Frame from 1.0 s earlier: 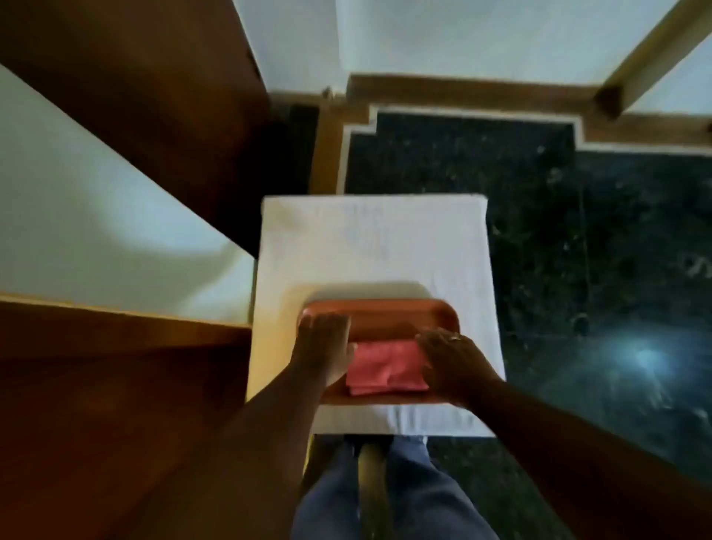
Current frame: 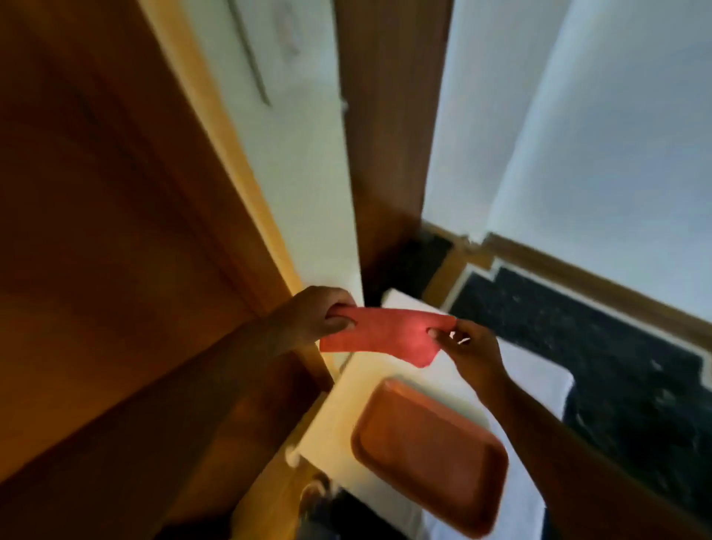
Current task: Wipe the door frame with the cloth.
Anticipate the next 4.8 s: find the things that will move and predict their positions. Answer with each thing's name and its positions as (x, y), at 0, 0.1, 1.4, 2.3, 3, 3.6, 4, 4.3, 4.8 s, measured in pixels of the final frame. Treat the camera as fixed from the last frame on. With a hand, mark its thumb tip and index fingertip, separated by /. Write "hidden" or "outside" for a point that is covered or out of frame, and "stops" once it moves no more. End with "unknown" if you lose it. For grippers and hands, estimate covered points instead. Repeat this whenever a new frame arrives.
red folded cloth: (387, 333) (343, 299) outside hidden hidden hidden hidden hidden hidden
left hand: (352, 326)/(352, 313) (304, 302)/(299, 291) unknown
right hand: (430, 332)/(437, 337) (394, 287)/(396, 291) unknown

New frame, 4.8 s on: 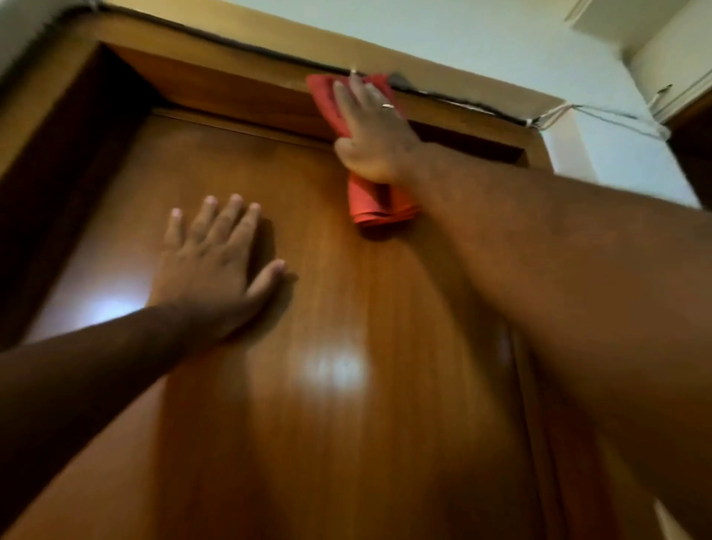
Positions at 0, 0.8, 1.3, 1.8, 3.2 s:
red folded cloth: (365, 154) (331, 135) (335, 130) (528, 170) outside
left hand: (282, 260)/(254, 206) (189, 258)/(173, 195) (191, 257)/(175, 196) (431, 303)/(404, 246) outside
right hand: (340, 146)/(343, 85) (311, 128)/(313, 57) (335, 142)/(300, 59) (511, 159)/(512, 107) outside

